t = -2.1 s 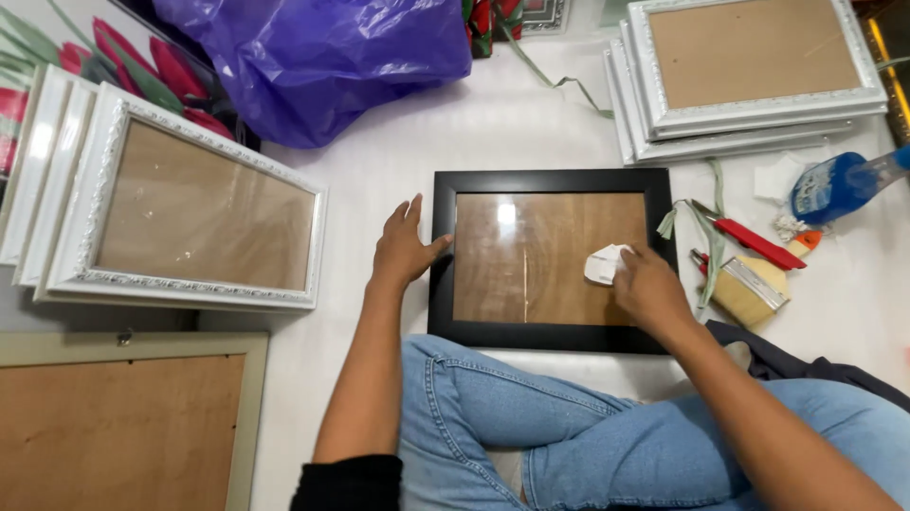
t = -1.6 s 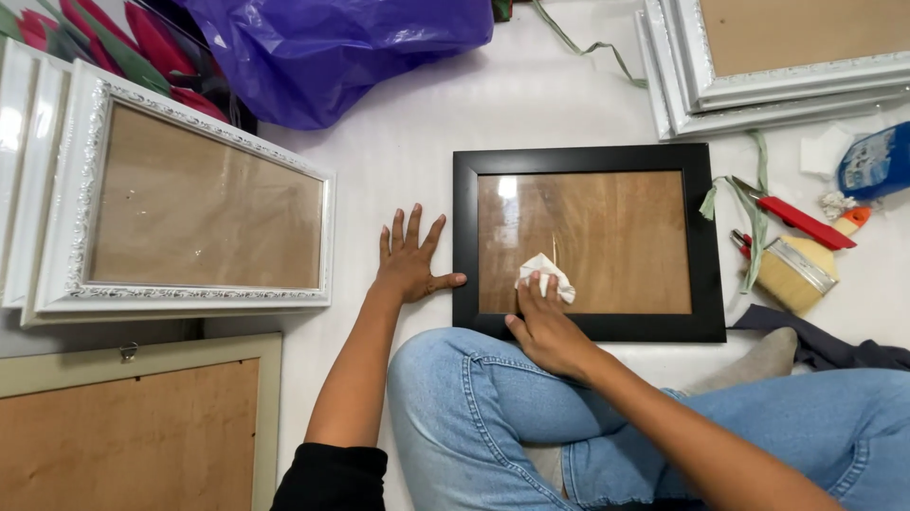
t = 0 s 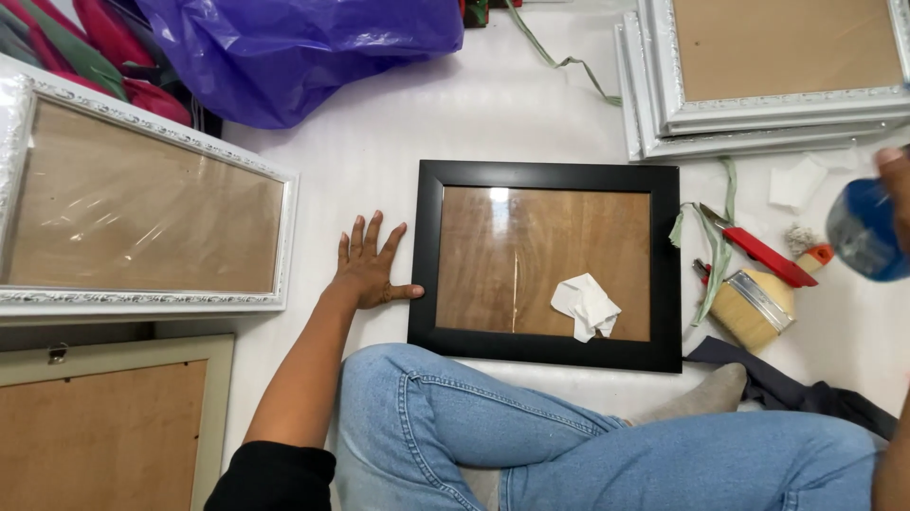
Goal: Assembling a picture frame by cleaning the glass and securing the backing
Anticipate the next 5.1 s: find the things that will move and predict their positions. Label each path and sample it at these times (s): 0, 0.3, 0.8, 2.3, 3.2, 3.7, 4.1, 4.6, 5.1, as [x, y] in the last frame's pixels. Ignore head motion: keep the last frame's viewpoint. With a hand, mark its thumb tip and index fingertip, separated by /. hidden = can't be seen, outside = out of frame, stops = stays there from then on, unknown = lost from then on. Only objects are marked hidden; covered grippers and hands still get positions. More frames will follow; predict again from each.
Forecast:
crumpled white tissue: [586, 305] [586, 305] [586, 305] [586, 305] [588, 282] [542, 268] [574, 252] [570, 288] [565, 295]
blue spray bottle: [870, 227] [672, 306] [648, 306] outside [845, 187] stops
left hand: [421, 292]/[400, 225] [420, 293]/[397, 228] [420, 295]/[396, 229] [423, 282]/[402, 216] [423, 283]/[397, 216] [412, 271]/[407, 229] [531, 279]/[504, 227] [528, 228]/[492, 173] [433, 236]/[408, 215]
right hand: [887, 149]/[894, 161] [615, 294]/[646, 305] [588, 278]/[622, 297] outside [544, 318]/[572, 294] [524, 319]/[520, 285] [549, 302]/[554, 271] [570, 323]/[584, 298] [557, 313]/[559, 307]

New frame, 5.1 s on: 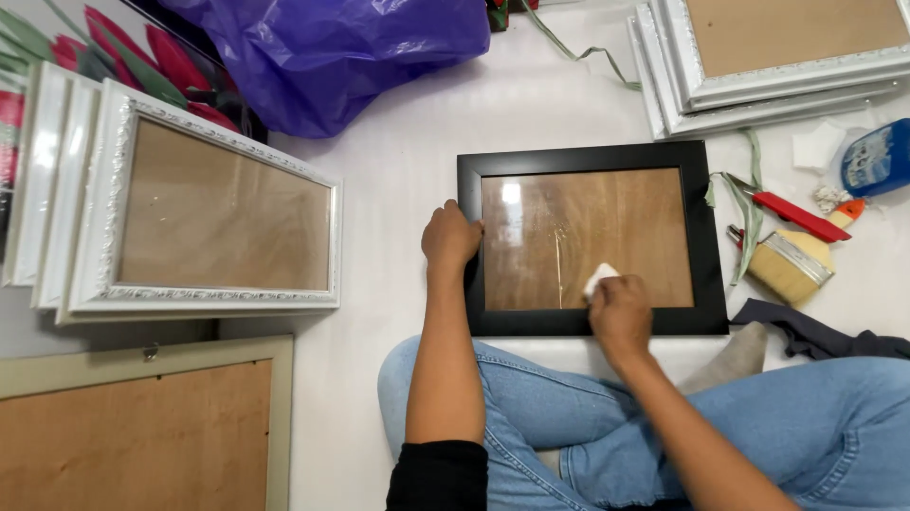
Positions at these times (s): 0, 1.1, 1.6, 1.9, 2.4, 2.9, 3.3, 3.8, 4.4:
crumpled white tissue: [600, 280] [635, 221] [499, 227] [682, 195] [571, 188] [507, 185] [501, 278] [682, 291] [555, 286]
right hand: [600, 293]/[601, 288] [625, 229]/[623, 226] [494, 236]/[493, 234] [673, 199]/[676, 199] [570, 199]/[572, 198] [501, 193]/[499, 191] [503, 291]/[497, 287] [690, 303]/[692, 295] [551, 302]/[561, 292]

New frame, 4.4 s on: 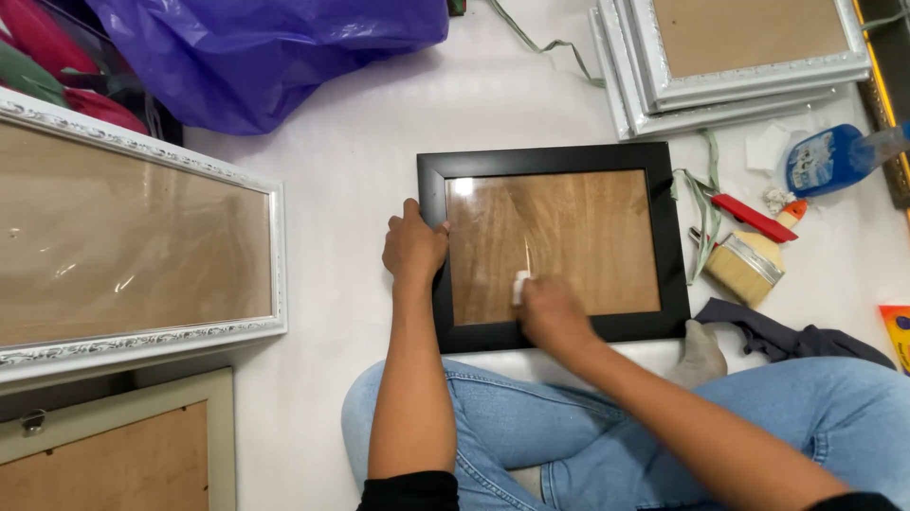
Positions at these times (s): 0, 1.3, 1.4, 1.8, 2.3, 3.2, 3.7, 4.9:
crumpled white tissue: [520, 287] [458, 246] [478, 242] [591, 212] [622, 195] [631, 173] [512, 177] [461, 310]
right hand: [520, 310]/[530, 298] [449, 275]/[448, 270] [479, 269]/[485, 259] [589, 229]/[590, 226] [618, 215]/[628, 212] [629, 186]/[634, 185] [516, 191]/[520, 191] [474, 327]/[467, 324]

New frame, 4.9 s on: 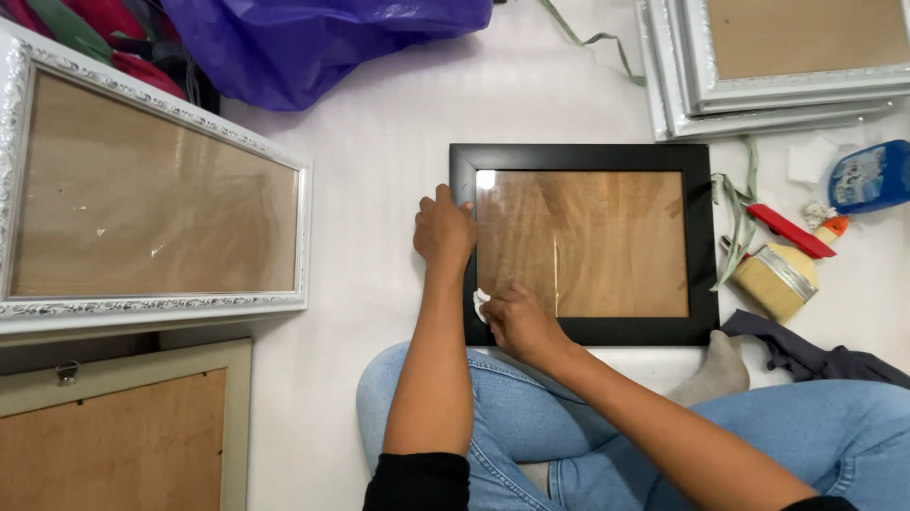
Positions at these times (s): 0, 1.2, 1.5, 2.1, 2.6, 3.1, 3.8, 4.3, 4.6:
crumpled white tissue: [482, 302] [614, 266] [654, 255] [606, 242] [639, 242] [601, 231] [606, 222] [659, 226] [504, 232]
left hand: [466, 207]/[452, 204] [474, 205]/[453, 204] [476, 205]/[454, 202] [475, 207]/[453, 204] [614, 246]/[600, 219] [593, 226]/[585, 212] [595, 229]/[590, 224] [473, 215]/[441, 196] [475, 214]/[450, 198]
right hand: [494, 321]/[487, 316] [614, 287]/[623, 285] [651, 270]/[662, 269] [613, 268]/[616, 254] [649, 241]/[641, 235] [633, 213]/[628, 220] [622, 217]/[626, 202] [654, 240]/[657, 232] [502, 254]/[501, 241]

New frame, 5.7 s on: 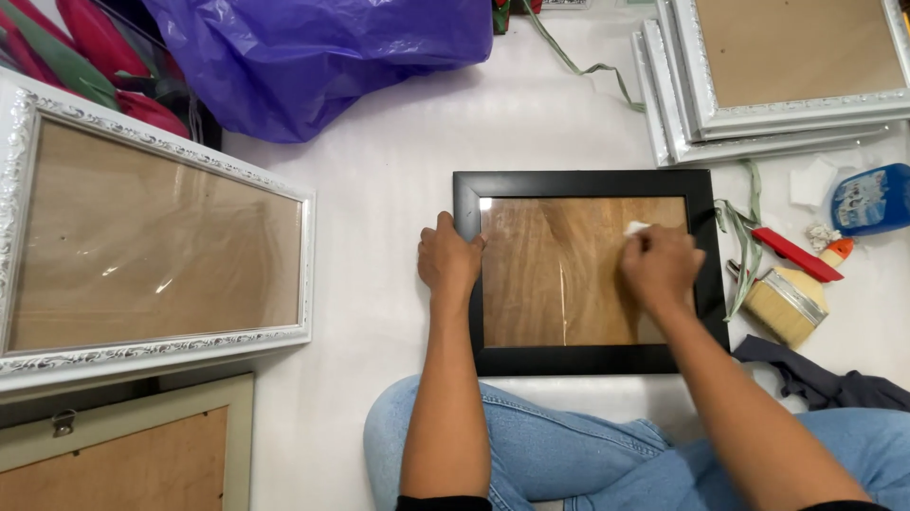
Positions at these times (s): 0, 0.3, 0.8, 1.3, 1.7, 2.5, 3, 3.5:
crumpled white tissue: [636, 229] [597, 218] [645, 210] [496, 196] [485, 276] [654, 315] [515, 298] [562, 258]
left hand: [484, 240]/[455, 231] [483, 233]/[454, 229] [477, 232]/[445, 210] [462, 228]/[451, 207] [462, 232]/[448, 209] [472, 230]/[447, 209] [478, 235]/[447, 211] [479, 230]/[451, 204]
right hand: [634, 241]/[639, 241] [596, 231]/[594, 231] [643, 224]/[646, 225] [495, 211]/[497, 211] [492, 300]/[485, 294] [657, 328]/[665, 328] [510, 314]/[510, 309] [556, 272]/[551, 271]

